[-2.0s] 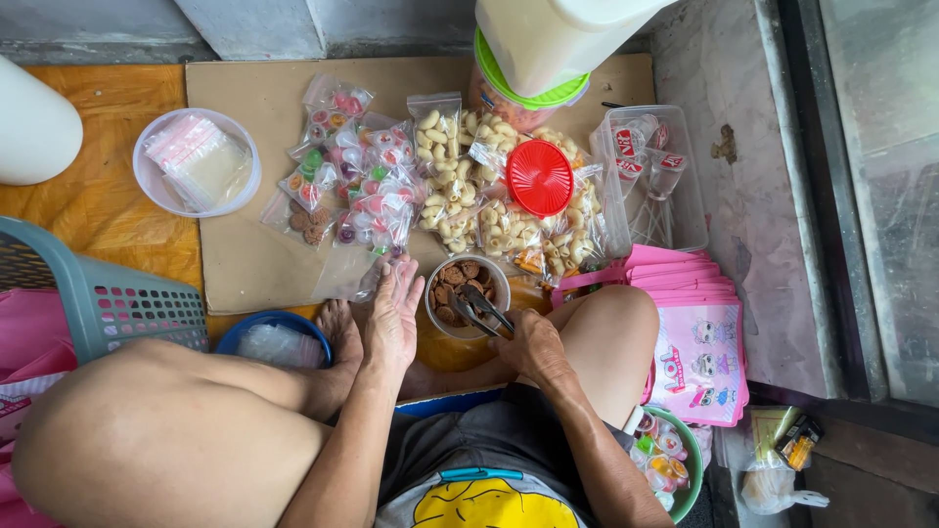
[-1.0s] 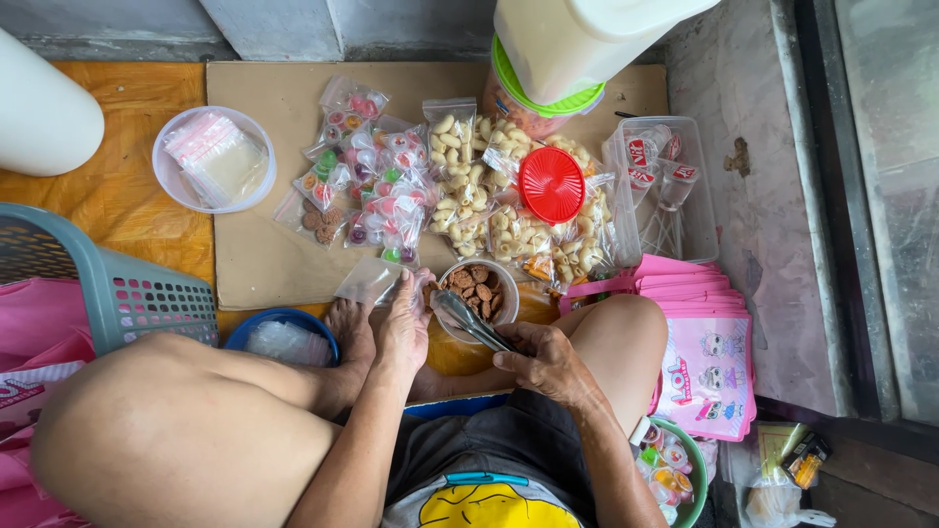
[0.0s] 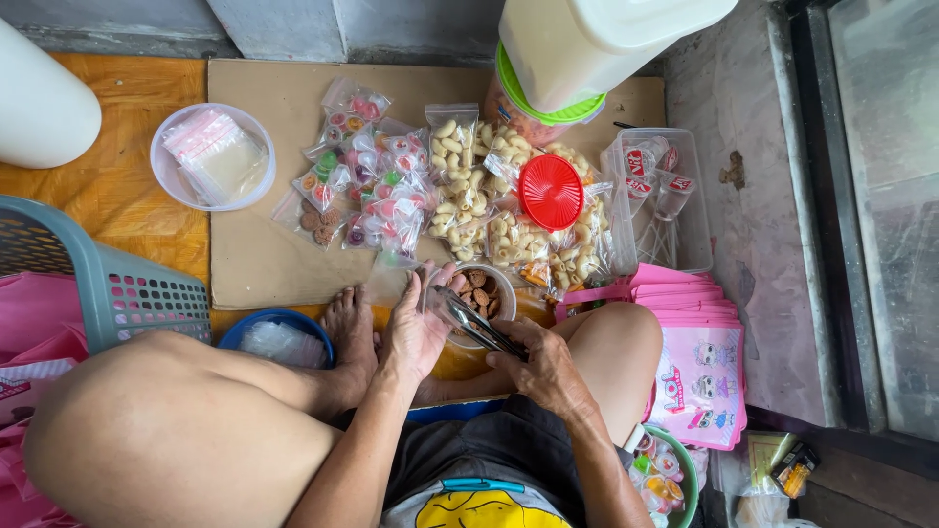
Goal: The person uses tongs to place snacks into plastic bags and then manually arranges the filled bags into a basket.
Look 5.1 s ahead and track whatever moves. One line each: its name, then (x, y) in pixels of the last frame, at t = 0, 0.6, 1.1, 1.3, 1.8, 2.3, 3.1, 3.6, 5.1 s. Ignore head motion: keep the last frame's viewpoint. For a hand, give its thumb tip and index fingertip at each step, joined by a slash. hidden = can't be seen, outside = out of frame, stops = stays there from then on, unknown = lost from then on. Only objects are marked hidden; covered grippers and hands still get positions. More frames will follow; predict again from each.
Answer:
metal tongs: (478, 326) (470, 314) (452, 330) (457, 338) (456, 328) (469, 328) (475, 337) (485, 340) (510, 316)
left hand: (409, 270)/(431, 259) (417, 282)/(416, 275) (376, 266)/(411, 250) (379, 267)/(406, 255) (370, 271)/(410, 268) (377, 272)/(418, 272) (361, 275)/(405, 271) stops
right hand: (485, 354)/(488, 319) (480, 347)/(484, 311) (467, 366)/(464, 343) (469, 370)/(470, 331) (483, 365)/(485, 320) (497, 361)/(490, 319) (499, 363)/(498, 342) (505, 379)/(504, 349) (526, 347)/(533, 325)

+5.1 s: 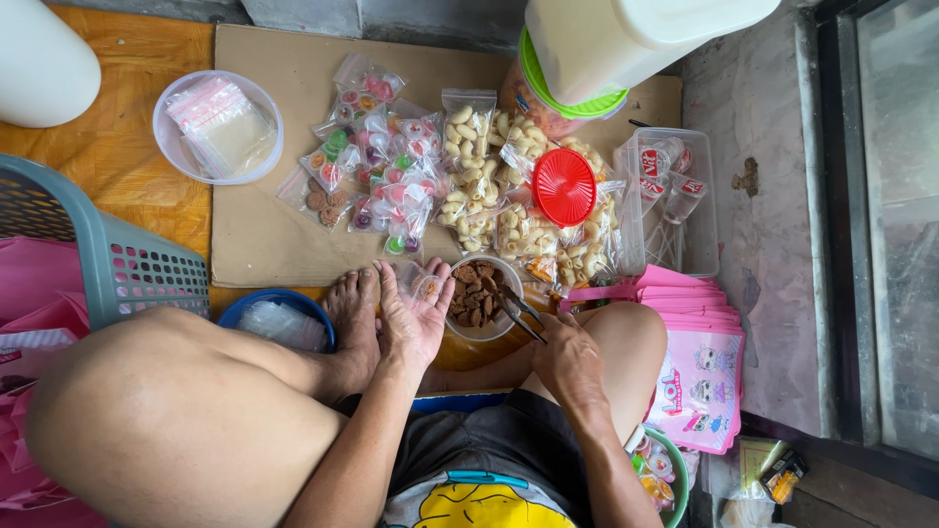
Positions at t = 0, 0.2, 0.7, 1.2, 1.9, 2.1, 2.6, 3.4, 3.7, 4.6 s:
metal tongs: (518, 311) (514, 330) (484, 331) (512, 319) (506, 319) (498, 318) (477, 317) (464, 326) (503, 312) hidden
small clear zip bag: (420, 286) (419, 283) (427, 286) (419, 288) (418, 284) (421, 284) (419, 288) (424, 282) (416, 282) (497, 293)
left hand: (377, 261)/(415, 258) (373, 261)/(416, 257) (389, 260)/(431, 254) (375, 264)/(419, 257) (374, 260)/(418, 251) (377, 259)/(419, 251) (375, 261)/(418, 252) (385, 254)/(430, 250) (376, 257)/(415, 248) (475, 257)/(507, 243)
right hand: (533, 344)/(541, 322) (528, 366)/(530, 338) (498, 370)/(501, 338) (528, 351)/(530, 325) (523, 347)/(525, 324) (519, 346)/(520, 323) (491, 343)/(494, 323) (482, 365)/(480, 334) (514, 351)/(525, 312) (493, 319)/(515, 290)

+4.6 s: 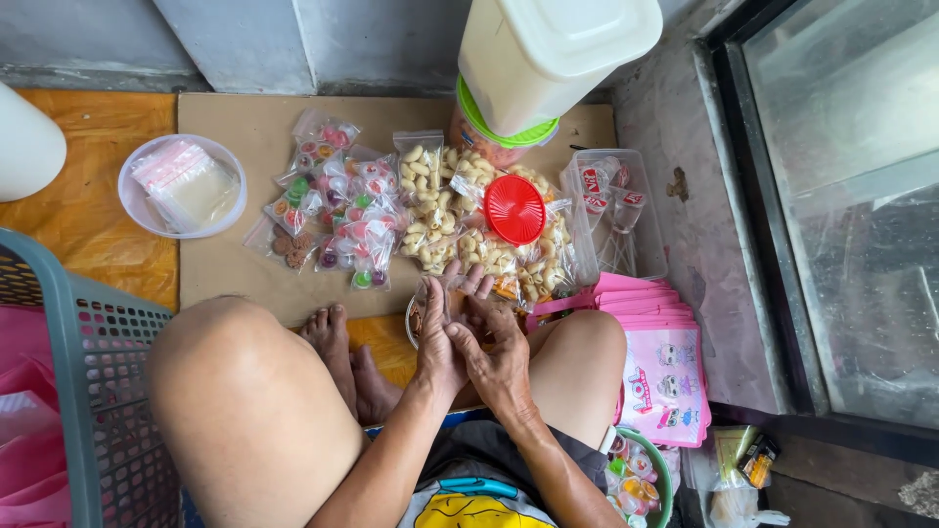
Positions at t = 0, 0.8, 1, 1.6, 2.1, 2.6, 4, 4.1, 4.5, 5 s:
small clear zip bag: (452, 304) (465, 281) (481, 284) (547, 287) (567, 321) (550, 278) (540, 276) (538, 279) (529, 282) (527, 288)
left hand: (426, 271)/(458, 258) (463, 258)/(499, 242) (479, 257)/(514, 243) (514, 278)/(521, 274) (545, 332)/(541, 333) (563, 313)/(564, 260) (541, 266)/(534, 234) (547, 272)/(537, 230) (538, 272)/(532, 236) (546, 274)/(534, 238)
right hand: (450, 328)/(469, 300) (487, 306)/(502, 291) (511, 301)/(512, 305) (593, 289)/(591, 296) (610, 324)/(610, 321) (587, 282)/(581, 278) (557, 276)/(573, 267) (553, 276)/(571, 267) (543, 281)/(564, 274) (558, 278)/(576, 279)

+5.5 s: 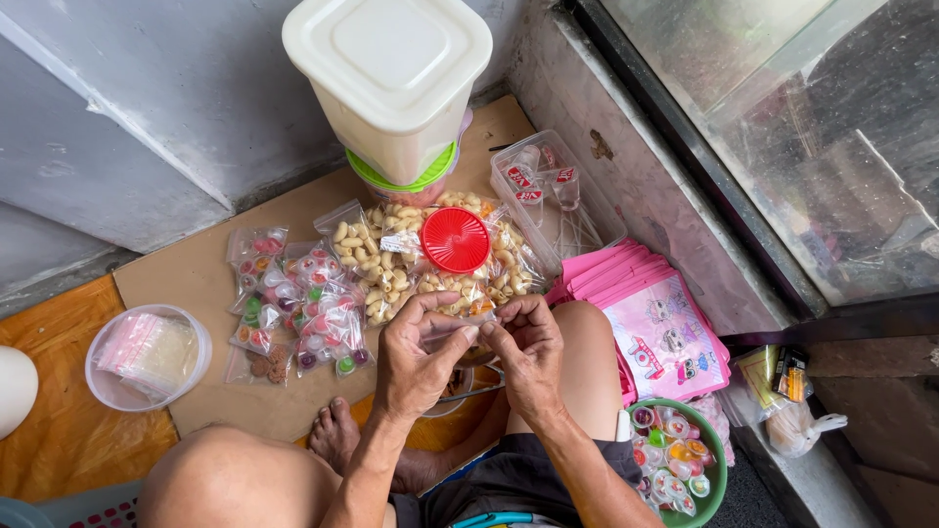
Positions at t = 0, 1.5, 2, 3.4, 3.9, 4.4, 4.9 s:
small clear zip bag: (461, 339) (466, 329) (457, 351) (271, 409) (254, 371) stops
left hand: (477, 331)/(462, 295) (439, 326)/(424, 303) (453, 340)/(441, 316) (223, 424)/(215, 424) (243, 429)/(227, 429) (299, 499)/(286, 496) (296, 492)/(257, 512)
right hand: (485, 323)/(500, 313) (504, 315)/(515, 307) (468, 345)/(477, 334) (517, 330)/(522, 333) (510, 331)/(515, 334) (498, 335)/(503, 336) (499, 340)/(505, 338)

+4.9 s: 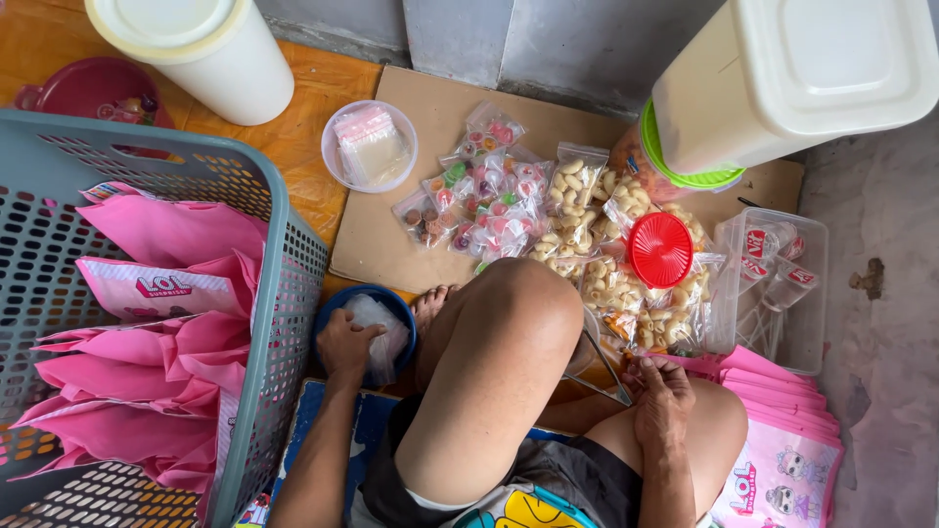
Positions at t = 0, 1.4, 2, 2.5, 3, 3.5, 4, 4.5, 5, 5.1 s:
metal tongs: (603, 374) hidden hidden hidden hidden hidden hidden (574, 351) (593, 349) (592, 349)
small clear zip bag: (376, 337) (640, 356) (606, 336) (578, 324) (578, 324) (572, 326) (540, 297) (526, 289) stops
left hand: (385, 328)/(351, 317) (614, 307)/(601, 272) (636, 360)/(619, 318) (602, 315)/(584, 298) (595, 314)/(590, 313) (610, 310)/(587, 303) (564, 287)/(564, 283) (547, 276)/(541, 271) (552, 271)/(542, 270) (551, 270)/(540, 272)
right hand: (644, 359)/(650, 362) (675, 390)/(619, 341) (645, 353)/(636, 378) (592, 346)/(614, 335) (627, 336)/(628, 335) (610, 328)/(628, 323) (571, 372)/(590, 342) (578, 380)/(596, 352) (596, 366)/(606, 363) (597, 364)/(608, 359)

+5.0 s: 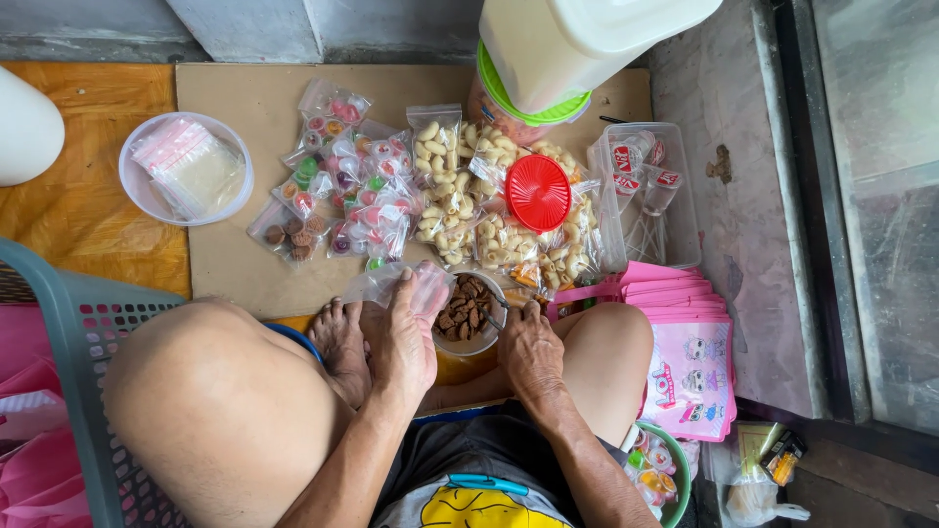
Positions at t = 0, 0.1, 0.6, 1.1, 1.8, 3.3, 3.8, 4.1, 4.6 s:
metal tongs: (500, 312) (500, 313) (497, 307) (500, 309) (485, 327) (472, 301) (498, 307) (489, 323) (475, 325)
left hand: (414, 267)/(407, 267) (412, 266)/(405, 270) (413, 264)/(404, 266) (409, 261)/(398, 264) (417, 275)/(432, 271) (406, 261)/(401, 265) (391, 268)/(395, 262) (404, 264)/(410, 256) (386, 268)/(414, 252)
right hand: (504, 332)/(513, 325) (505, 329)/(515, 320) (503, 330)/(511, 316) (514, 332)/(513, 314) (510, 360)/(513, 330) (496, 319)/(490, 310) (527, 332)/(524, 309) (518, 354)/(525, 325) (501, 361)/(510, 316)

